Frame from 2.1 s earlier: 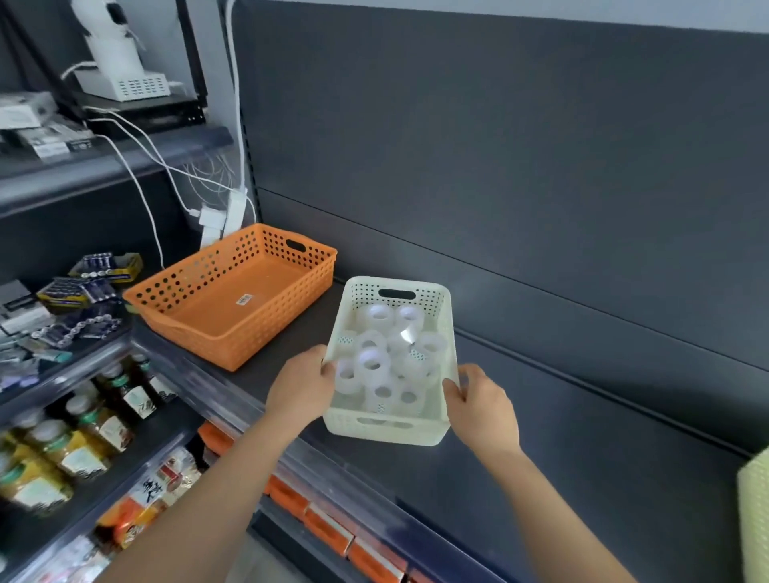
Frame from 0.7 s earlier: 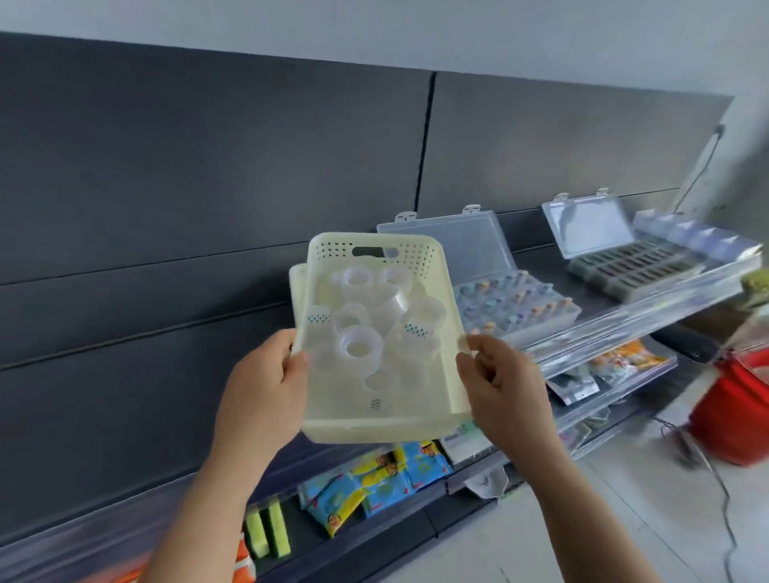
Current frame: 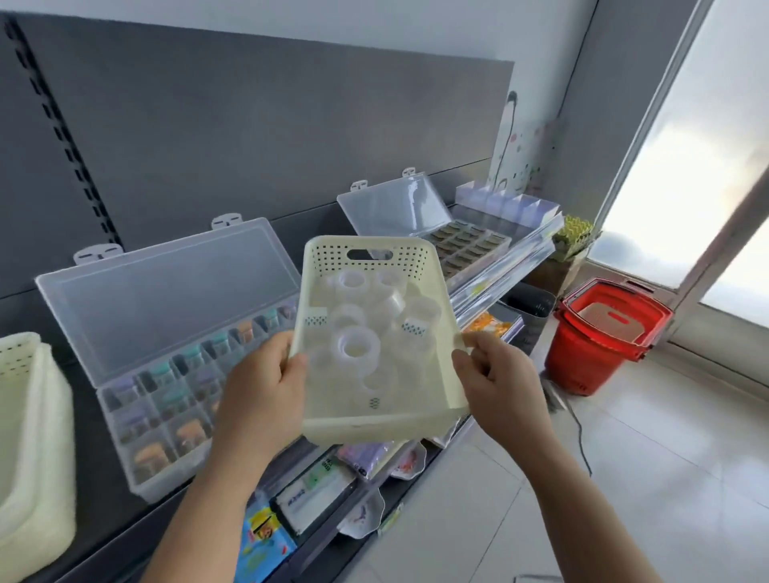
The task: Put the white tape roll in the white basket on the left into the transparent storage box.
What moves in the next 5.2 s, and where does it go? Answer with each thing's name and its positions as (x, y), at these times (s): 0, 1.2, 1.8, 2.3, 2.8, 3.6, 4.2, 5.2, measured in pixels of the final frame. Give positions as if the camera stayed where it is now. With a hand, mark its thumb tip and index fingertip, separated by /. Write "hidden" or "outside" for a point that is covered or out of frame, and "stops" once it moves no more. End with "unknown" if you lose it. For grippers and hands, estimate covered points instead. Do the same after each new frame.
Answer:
white perforated basket: (376, 337) (528, 199) (503, 190) (501, 205) stops
white tape roll: (356, 347) (356, 347) (356, 347) (356, 347) (504, 207) (485, 167) (472, 194) (479, 190)
white tape roll: hidden hidden hidden hidden (505, 202) (486, 171) (476, 191) (485, 189)
left hand: (299, 351)/(311, 364) (500, 203)/(508, 207) (486, 195)/(494, 196) (490, 213)/(490, 214) (515, 208)/(507, 207) (485, 169)/(482, 168) (466, 193)/(468, 196) (462, 203)/(463, 207)
right hand: (460, 350)/(453, 345) (563, 197)/(562, 201) (526, 188)/(522, 190) (517, 202)/(517, 203) (505, 199)/(493, 197) (491, 170)/(489, 170) (479, 188)/(476, 189) (477, 194)/(469, 197)

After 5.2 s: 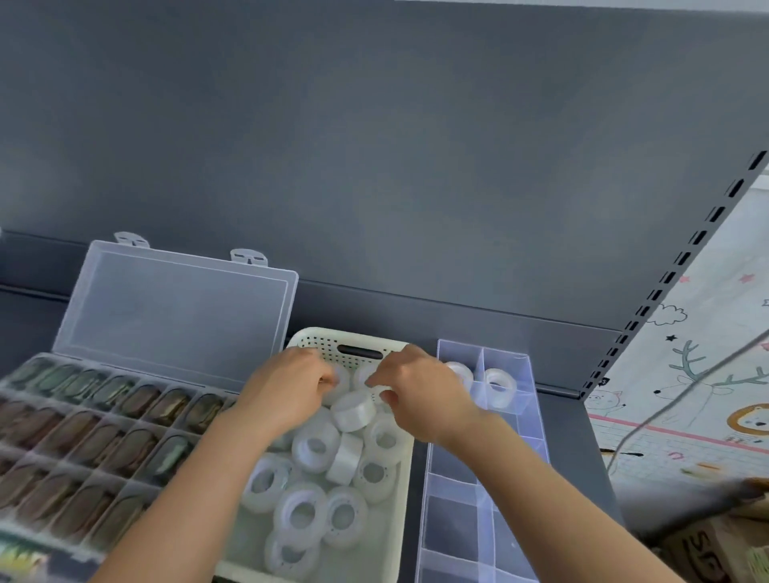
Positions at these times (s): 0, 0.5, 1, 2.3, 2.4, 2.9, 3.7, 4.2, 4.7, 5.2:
white tape roll: (335, 381) (359, 345) (463, 355) (456, 365) stops
white tape roll: (368, 376) (391, 345) (498, 359) (504, 373) stops
white tape roll: (353, 411) (353, 411) hidden (350, 412) (350, 410) (445, 359) (463, 417) (460, 426) stops
white tape roll: hidden hidden hidden (376, 434) (374, 433) (473, 370) (498, 427) (500, 430) stops
white tape roll: hidden hidden hidden hidden hidden hidden hidden hidden (345, 467) (351, 448)
left hand: (317, 378)/(331, 389) (350, 349)/(349, 354) (439, 349)/(440, 361) (358, 419)/(348, 416) (358, 412)/(351, 408) (439, 361)/(442, 354) (451, 399)/(455, 407) (425, 373)/(434, 383) (321, 436)/(328, 405) (317, 425)/(331, 405)
right hand: (384, 387)/(371, 379) (400, 351)/(398, 348) (516, 361)/(505, 363) (368, 446)/(379, 430) (372, 434)/(381, 431) (488, 373)/(481, 365) (504, 408)/(504, 416) (478, 394)/(470, 406) (340, 459)/(319, 439) (356, 451)/(353, 432)

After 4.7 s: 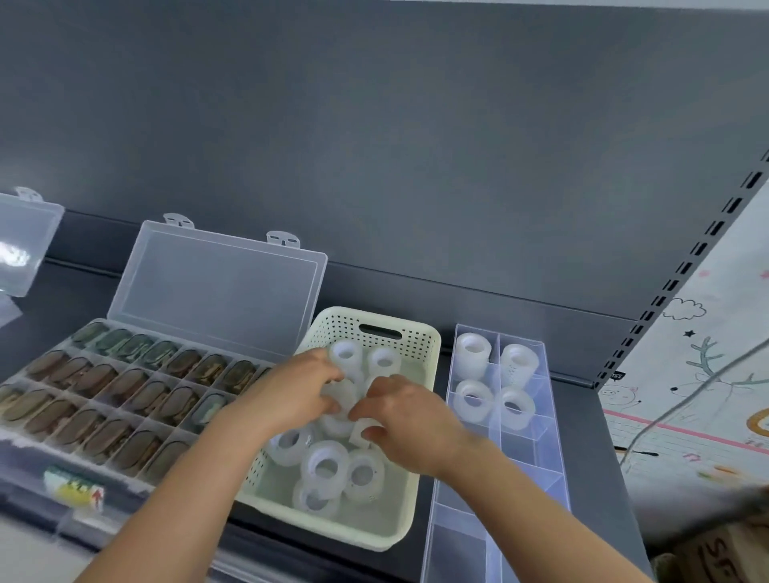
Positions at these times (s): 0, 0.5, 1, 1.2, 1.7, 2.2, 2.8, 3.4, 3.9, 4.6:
white tape roll: (339, 398) (340, 400) (456, 346) (501, 342) (601, 392) (569, 386) (570, 347) (507, 357) (477, 383) (475, 384)
white tape roll: (365, 430) (371, 413) (495, 354) (518, 380) (515, 392) stops
left hand: (343, 403)/(350, 377) (340, 393)/(353, 377) (470, 359)/(469, 334) (469, 360)/(479, 363) (505, 346)/(536, 336) (513, 358)/(529, 370) (519, 397)/(523, 396) (502, 366)/(509, 356) (464, 377)/(456, 381) (463, 357)/(467, 366)
right hand: (361, 422)/(342, 404) (376, 416)/(373, 400) (503, 364)/(502, 360) (532, 378)/(524, 375) (518, 391)/(513, 386) (573, 396)/(565, 391) (574, 357)/(572, 350) (512, 368)/(509, 358) (516, 387)/(511, 391) (502, 376)/(501, 378)

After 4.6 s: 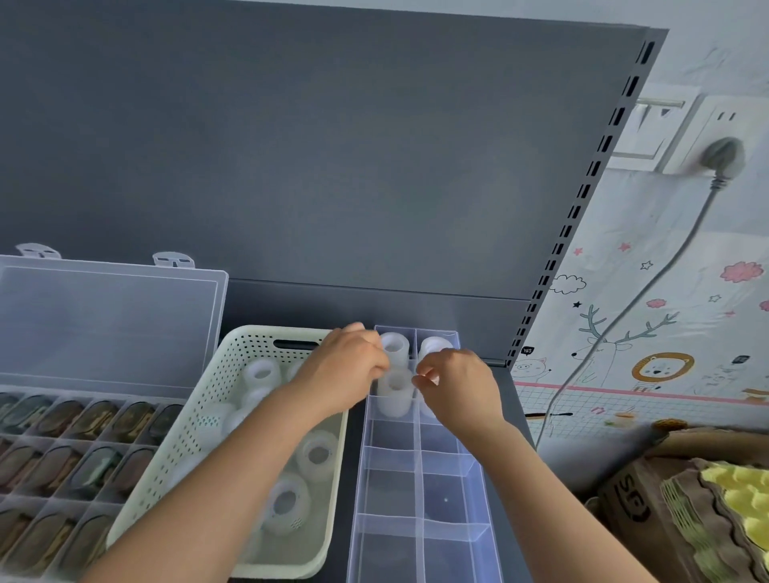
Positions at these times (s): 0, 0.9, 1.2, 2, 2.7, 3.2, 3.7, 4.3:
white tape roll: hidden (256, 424) (290, 366) (395, 437) stops
white tape roll: hidden hidden (326, 395) (435, 441) stops
white tape roll: hidden hidden hidden (263, 405) (267, 406) (266, 402) (354, 375) (397, 425)
white tape roll: hidden hidden (301, 410) (301, 410) (301, 410) (296, 404) (389, 385) (435, 431)
left hand: (379, 359)/(386, 367) (261, 429)/(253, 423) (283, 378)/(275, 385) (378, 420)/(378, 436) (260, 398)/(265, 405) (257, 400)/(256, 413) (346, 378)/(346, 382) (387, 425)/(385, 435)
right hand: (419, 372)/(419, 373) (308, 445)/(307, 444) (328, 396)/(320, 384) (438, 429)/(435, 431) (305, 416)/(302, 400) (304, 403)/(303, 397) (398, 392)/(395, 382) (438, 428)/(440, 430)

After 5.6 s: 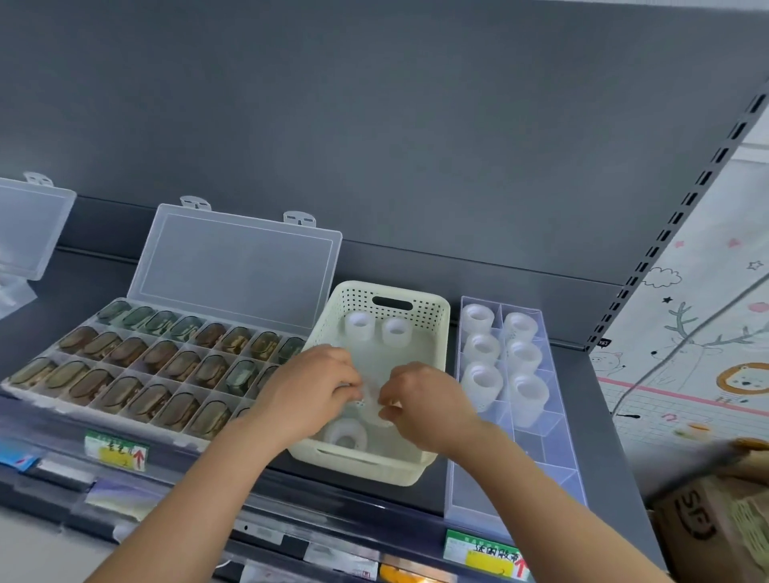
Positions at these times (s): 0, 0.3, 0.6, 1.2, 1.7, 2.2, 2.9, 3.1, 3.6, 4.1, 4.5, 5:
white tape roll: (353, 403) (419, 329) (482, 380) (490, 432) (487, 442) (490, 437) (490, 437) (490, 437) (490, 437) (490, 437) hidden hidden
white tape roll: (380, 409) (435, 351) (509, 387) (536, 441) (536, 458) (541, 456) (541, 456) (541, 456) (541, 456) (541, 456) hidden hidden
white tape roll: hidden hidden hidden hidden hidden (336, 398) (362, 349) (411, 332) (492, 411) (495, 426) (490, 426) (488, 426)
white tape roll: (345, 438) (345, 438) (345, 438) (345, 438) (345, 438) (345, 438) (372, 405) (433, 369) (530, 423) (535, 441) stops
left hand: (366, 382)/(363, 387) (413, 339)/(417, 337) (480, 368)/(480, 374) (479, 423)/(474, 431) (497, 418)/(493, 429) (334, 396)/(347, 374) (366, 356)/(371, 342) (402, 341)/(410, 325) (488, 413)/(498, 405) (491, 432)/(494, 425) (487, 422)/(492, 424) (480, 415)/(487, 424)
right hand: (378, 401)/(377, 398) (438, 350)/(435, 345) (514, 379)/(510, 376) (530, 431)/(528, 429) (532, 433)/(534, 446) (379, 436)/(366, 417) (370, 411)/(367, 400) (434, 379)/(432, 369) (539, 427)/(529, 421) (532, 443)/(528, 440) stops

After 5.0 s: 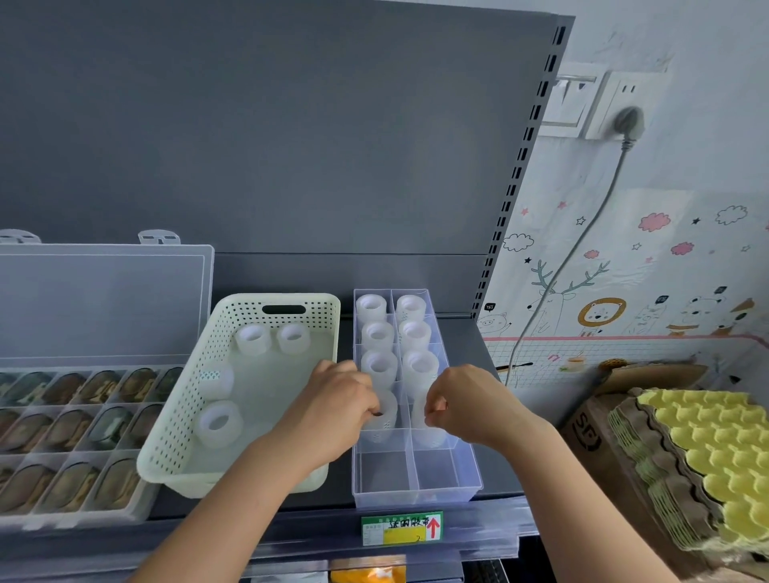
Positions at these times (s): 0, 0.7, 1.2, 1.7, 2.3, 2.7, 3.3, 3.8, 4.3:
white tape roll: (219, 423) hidden hidden hidden (336, 418) (392, 445) (388, 468) (383, 475) (383, 475)
white tape roll: (215, 381) (215, 381) (213, 378) (252, 379) (377, 406) (437, 453) (428, 465) (434, 475) (434, 475)
left hand: (374, 401)/(384, 407) (196, 427)/(198, 437) (189, 432)/(204, 431) (202, 441)/(203, 448) (334, 424)/(335, 425) (383, 471)/(380, 480) (376, 465)/(368, 491) (350, 402)/(358, 405) (225, 362)/(249, 340)
right hand: (428, 411)/(423, 413) (260, 424)/(248, 397) (198, 393)/(209, 362) (234, 390)/(240, 381) (385, 418)/(378, 407) (445, 466)/(441, 459) (427, 454)/(426, 455) (393, 398)/(392, 405) (292, 355)/(289, 336)

